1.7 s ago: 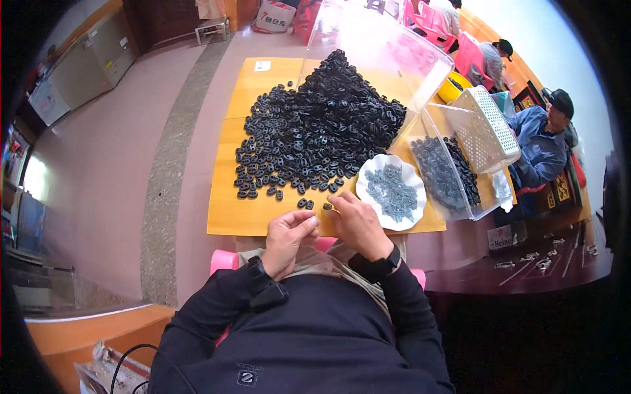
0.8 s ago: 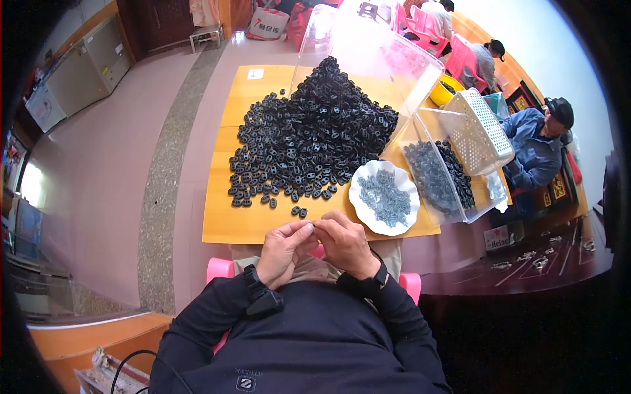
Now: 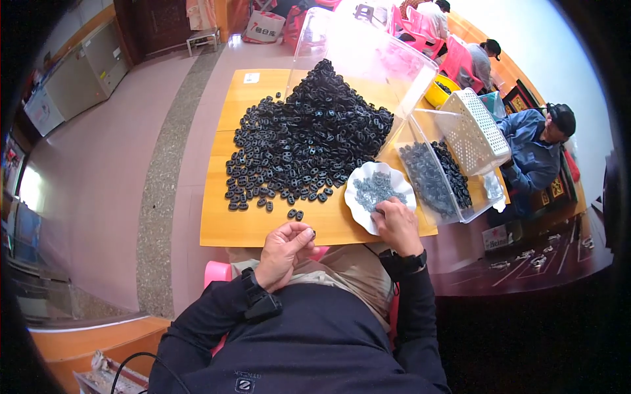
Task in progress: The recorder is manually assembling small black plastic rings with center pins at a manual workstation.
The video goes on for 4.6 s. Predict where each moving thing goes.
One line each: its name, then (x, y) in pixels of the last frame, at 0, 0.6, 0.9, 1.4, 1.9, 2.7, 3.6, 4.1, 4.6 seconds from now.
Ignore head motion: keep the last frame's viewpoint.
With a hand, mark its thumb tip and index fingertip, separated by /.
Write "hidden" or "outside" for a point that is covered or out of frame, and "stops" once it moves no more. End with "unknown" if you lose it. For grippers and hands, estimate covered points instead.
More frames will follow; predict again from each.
tiny metal spring: hidden hidden (377, 202) (374, 204) (342, 222) (323, 235) stops
left hand: (308, 231)/(310, 229) (311, 236)/(313, 230) (311, 238)/(315, 231) (312, 237)/(317, 229) (314, 239)/(320, 234) (315, 237)/(321, 239) stops
right hand: (378, 215)/(381, 212) (381, 204)/(382, 204) (381, 203)/(380, 201) (379, 205)/(381, 204) (345, 222)/(342, 224) (324, 238)/(325, 238) (325, 240)/(326, 241) stops

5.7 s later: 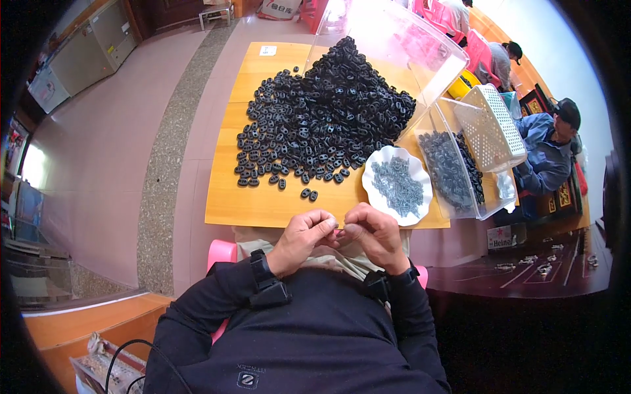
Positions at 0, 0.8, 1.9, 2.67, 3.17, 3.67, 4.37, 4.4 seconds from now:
left hand: (332, 220)/(336, 227) (330, 218)/(337, 223) (324, 218)/(327, 214) (326, 218)/(328, 216) unknown
right hand: (347, 228)/(348, 226) (338, 227)/(337, 215) stops

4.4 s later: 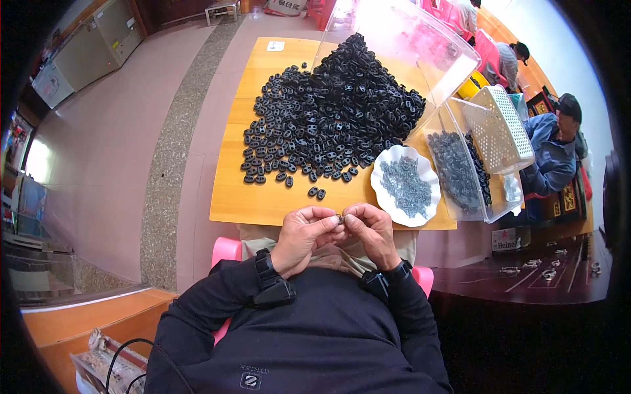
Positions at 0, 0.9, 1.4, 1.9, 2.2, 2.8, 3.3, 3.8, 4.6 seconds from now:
small black plastic pin insert: (341, 219) (336, 219) (321, 204) (317, 202) (319, 203) stops
black oval plastic ring: (320, 195) (320, 195) (320, 195) (328, 199) (331, 202) (336, 208) stops
left hand: (333, 217)/(335, 215) (330, 218)/(333, 214) (317, 210)/(318, 202) (313, 206)/(313, 198) (314, 207)/(315, 199) (316, 209)/(317, 202) (322, 212)/(323, 203) stops
right hand: (350, 216)/(346, 217) (343, 218)/(340, 217) (331, 204)/(331, 194) (331, 203)/(335, 198) (336, 208)/(335, 196) (342, 211)/(336, 203) (340, 214)/(332, 205) (336, 217)/(328, 204) (336, 214)/(331, 210)

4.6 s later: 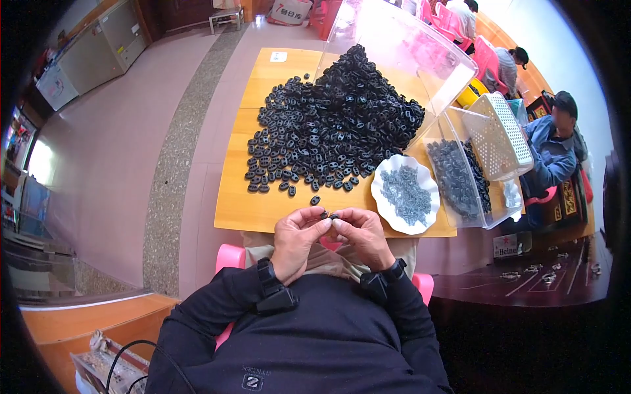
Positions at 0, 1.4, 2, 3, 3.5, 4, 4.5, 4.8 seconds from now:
black oval plastic ring: (333, 218) (338, 213) hidden (336, 217) (339, 223) (341, 222) (441, 185) hidden
left hand: (325, 220)/(324, 211) (324, 220)/(325, 214) (324, 220)/(325, 213) (328, 222)/(330, 215) (331, 227)/(332, 224) (334, 225)/(333, 224) (330, 224)/(331, 223) (327, 221)/(327, 219)
right hand: (338, 222)/(333, 218) (344, 220)/(339, 207) unknown

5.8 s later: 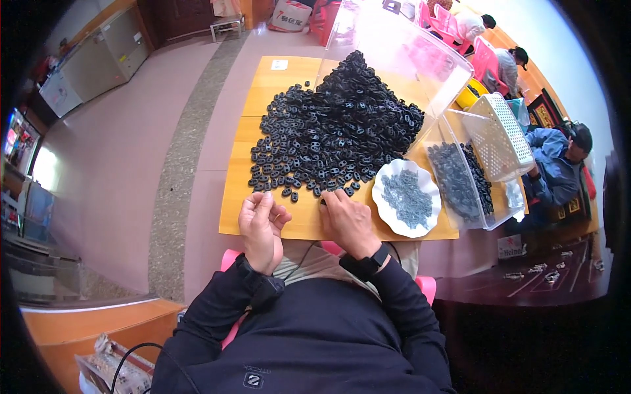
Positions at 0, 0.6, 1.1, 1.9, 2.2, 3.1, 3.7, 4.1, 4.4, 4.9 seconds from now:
left hand: (268, 195)/(266, 196) (284, 203)/(281, 203) (296, 205)/(293, 205) (297, 206)/(294, 205) (296, 206)/(294, 205) (298, 207)/(295, 206) stops
right hand: (324, 209)/(327, 199) (343, 198)/(340, 187) (343, 212)/(340, 204) (339, 201)/(331, 187) (336, 198)/(327, 185) (335, 210)/(337, 207) (332, 205)/(331, 200) (351, 193)/(347, 185) (360, 187)/(354, 179) (342, 189)/(340, 183)

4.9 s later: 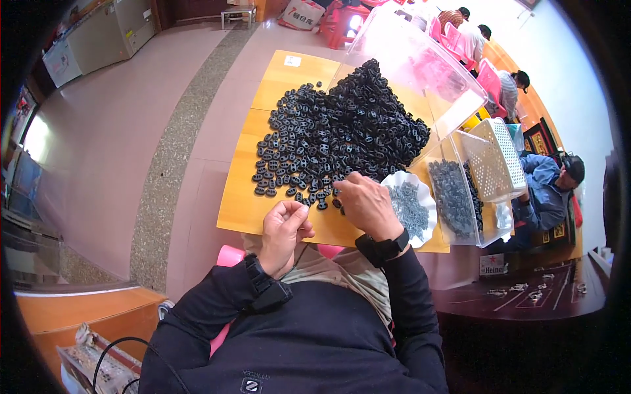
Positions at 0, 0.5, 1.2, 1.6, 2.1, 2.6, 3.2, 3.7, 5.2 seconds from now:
small black plastic pin insert: (343, 211) hidden hidden hidden hidden (338, 216) (341, 243) hidden hidden
right hand: (346, 194)/(344, 189) (333, 201)/(337, 199) (338, 203)/(337, 201) (342, 207)/(341, 198) (348, 209)/(348, 204) (342, 227)/(344, 215) (347, 246)/(348, 240) (348, 240)/(346, 234) (410, 219)/(410, 217)

